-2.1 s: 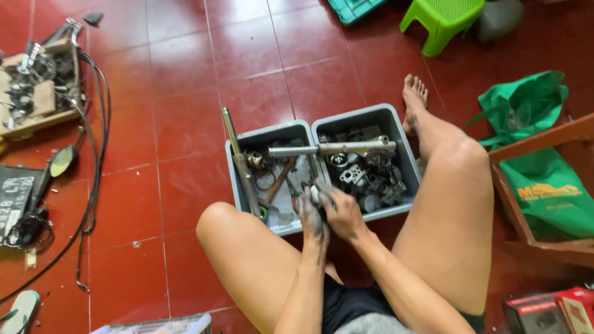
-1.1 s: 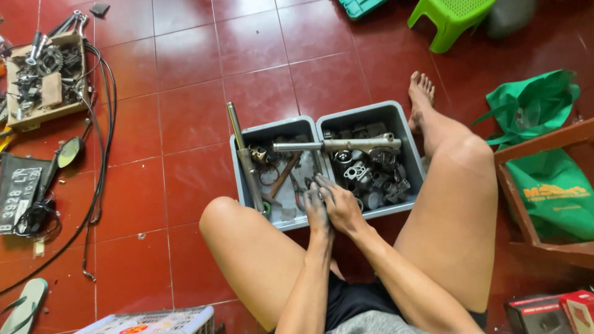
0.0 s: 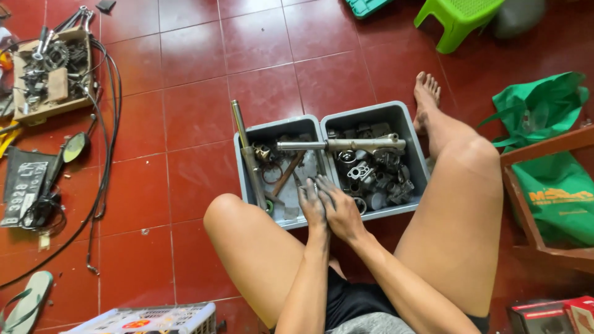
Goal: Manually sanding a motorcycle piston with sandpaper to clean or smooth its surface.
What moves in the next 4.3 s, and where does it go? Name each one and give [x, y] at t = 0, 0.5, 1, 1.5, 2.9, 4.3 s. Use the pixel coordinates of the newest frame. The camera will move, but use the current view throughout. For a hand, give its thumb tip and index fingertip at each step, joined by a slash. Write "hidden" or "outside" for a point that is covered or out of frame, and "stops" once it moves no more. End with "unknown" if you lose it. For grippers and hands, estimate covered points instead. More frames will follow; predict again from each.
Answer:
dark gray sandpaper piece: [343, 177] [353, 177] [364, 176] [336, 187] hidden hidden
left hand: [311, 177]/[318, 184] [307, 188]/[314, 192] [299, 167]/[311, 172] [309, 172]/[313, 172] [311, 180]/[310, 174] [311, 174]/[314, 174]
right hand: [318, 192]/[315, 185] [320, 191]/[315, 184] [352, 175]/[352, 169] [331, 184]/[330, 181] [326, 191]/[327, 172] [318, 206]/[313, 192]

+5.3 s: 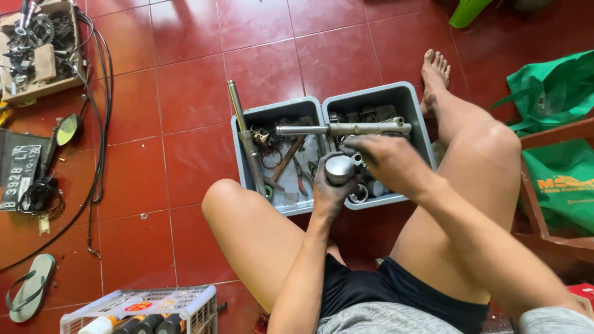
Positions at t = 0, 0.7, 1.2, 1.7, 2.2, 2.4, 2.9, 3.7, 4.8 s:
silver motorcycle piston: [339, 169] [323, 170] [319, 172] [313, 170] [319, 169] [324, 165] [326, 164] [350, 170] [341, 176]
dark gray sandpaper piece: [350, 148] [327, 159] [324, 161] [331, 166] [327, 182] [335, 174] [343, 152] [357, 149] [355, 156]
left hand: [366, 182]/[343, 153] [359, 170]/[344, 153] [326, 184]/[312, 168] [321, 185]/[306, 167] [356, 168]/[334, 145] [354, 168]/[332, 143] [346, 172]/[326, 148] [347, 175]/[345, 165] [351, 171]/[359, 172]
right hand: [362, 152]/[348, 145] [322, 170]/[315, 154] [330, 165]/[320, 153] [327, 173]/[315, 161] [314, 188]/[304, 182] [319, 181]/[311, 174] [336, 160]/[347, 127] [344, 147]/[351, 147] [338, 154]/[342, 157]

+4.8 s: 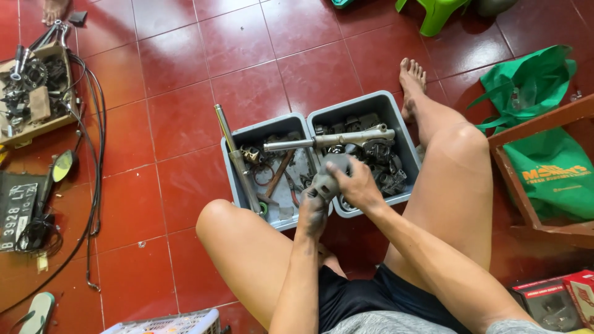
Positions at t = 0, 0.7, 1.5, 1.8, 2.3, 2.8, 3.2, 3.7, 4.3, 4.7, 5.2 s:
silver motorcycle piston: [324, 186] [326, 186] [308, 166] [311, 159] [302, 158] [315, 155] [317, 150] [318, 149] [310, 159] [330, 146] [344, 147]
dark gray sandpaper piece: [336, 165] [335, 165] [323, 147] [319, 141] [308, 144] [323, 142] [329, 134] [333, 128] [361, 115] [359, 132] [376, 140]
left hand: [334, 180]/[340, 180] [336, 181]/[344, 184] [314, 164]/[317, 155] [317, 153]/[322, 143] [300, 157]/[306, 156] [316, 147]/[324, 147] [319, 151]/[327, 150] [316, 153]/[320, 149] [312, 163]/[316, 150] [318, 157]/[325, 142] [352, 158]/[348, 148]
right hand: [320, 165]/[325, 167] [321, 169]/[324, 166] [312, 150]/[313, 158] [303, 139]/[311, 144] [293, 164]/[307, 136] [307, 139]/[314, 139] [312, 133]/[319, 135] [320, 124]/[321, 149] [348, 122]/[354, 117] [360, 141]/[358, 129] [367, 146]/[353, 129]

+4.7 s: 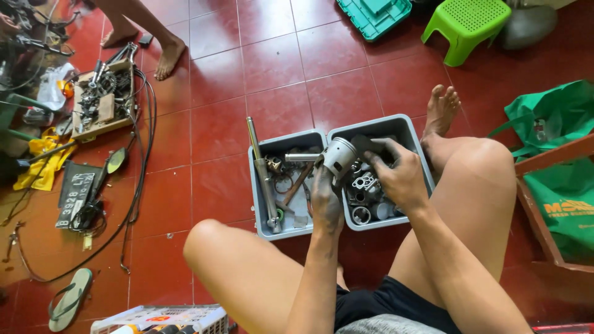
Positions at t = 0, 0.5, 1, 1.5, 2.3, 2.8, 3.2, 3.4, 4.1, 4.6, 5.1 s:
silver motorcycle piston: [339, 157] [351, 158] [352, 142] [335, 93] [303, 128] [309, 134] [306, 133] [302, 134] [313, 140] [307, 137] [310, 136]
dark gray sandpaper piece: [366, 147] [381, 155] [372, 138] [346, 93] [315, 132] [316, 127] [306, 133] [303, 134] [314, 132] [303, 124] [339, 123]
left hand: [327, 165]/[335, 153] [356, 168]/[355, 160] [375, 183]/[357, 156] [330, 82]/[336, 80] [279, 116]/[299, 118] [295, 115]/[314, 117] [288, 122]/[305, 126] [281, 121]/[295, 118] [292, 129]/[303, 126] [290, 124]/[308, 121] [304, 119]/[311, 118]
right hand: [366, 155]/[364, 144] [372, 160]/[360, 144] [353, 138]/[354, 133] [323, 104]/[332, 80] [318, 140]/[307, 129] [314, 127]/[303, 120] [311, 136]/[305, 131] [309, 144]/[300, 135] [313, 137]/[304, 129] [302, 144]/[298, 143] [329, 120]/[324, 115]

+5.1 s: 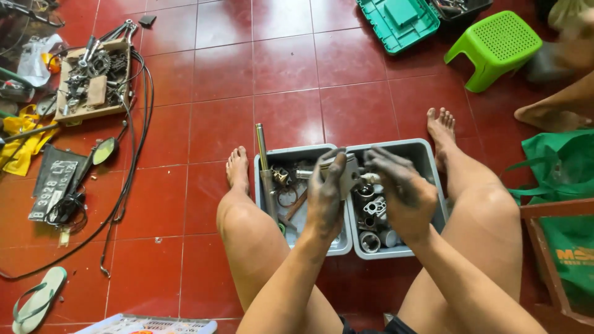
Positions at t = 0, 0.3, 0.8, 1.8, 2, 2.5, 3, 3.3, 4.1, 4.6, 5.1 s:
silver motorcycle piston: [343, 173] [334, 165] [330, 173] [328, 180] [324, 176] [325, 186] [337, 188] [319, 186] [338, 188] [329, 193] [326, 191]
dark gray sandpaper piece: [388, 172] [346, 182] [339, 181] [341, 188] [362, 231] [402, 158] [344, 205] [334, 205] [358, 196] [366, 207] [353, 206]
left hand: [341, 156]/[345, 151] [308, 148]/[331, 152] [315, 156]/[335, 158] [317, 163]/[332, 162] [305, 158]/[331, 156] [309, 169]/[318, 153] [320, 167]/[332, 164] [311, 161]/[322, 162] [313, 168]/[339, 161] [307, 163]/[331, 157] [304, 159]/[327, 158]
right hand: [375, 165]/[371, 161] [353, 195]/[334, 189] [338, 191]/[327, 184] [338, 191]/[328, 191] [339, 217]/[324, 219] [354, 200]/[338, 193] [338, 209]/[323, 202] [340, 224]/[323, 219] [355, 201]/[336, 196] [353, 197]/[333, 198] [355, 208]/[331, 212]

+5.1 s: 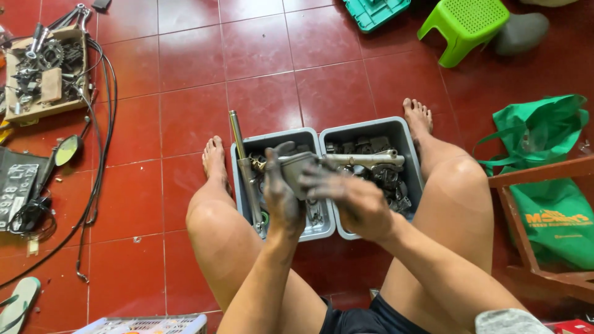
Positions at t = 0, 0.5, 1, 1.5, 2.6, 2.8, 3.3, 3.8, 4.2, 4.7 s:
silver motorcycle piston: [299, 173] [293, 171] [303, 167] [303, 168] [309, 165] [309, 163] [301, 165] [301, 167] [277, 158] [313, 177]
dark gray sandpaper piece: [325, 186] hidden hidden hidden [371, 142] [316, 169] [332, 194] [324, 197] [339, 198] [321, 176]
left hand: [272, 141]/[298, 139] [258, 151]/[285, 142] [273, 140]/[302, 137] [274, 143]/[300, 142] [285, 143]/[307, 133] [285, 147]/[307, 136] [276, 150]/[305, 137] [276, 144]/[301, 134] [247, 143]/[263, 140] [291, 152]/[308, 148]
right hand: [327, 188]/[303, 194] [324, 196]/[297, 210] [318, 203]/[291, 212] [322, 191]/[299, 189] [371, 139]/[371, 137] [323, 180]/[310, 179] [325, 186]/[304, 191] [315, 193]/[292, 195] [318, 194]/[301, 196] [318, 171]/[304, 166]

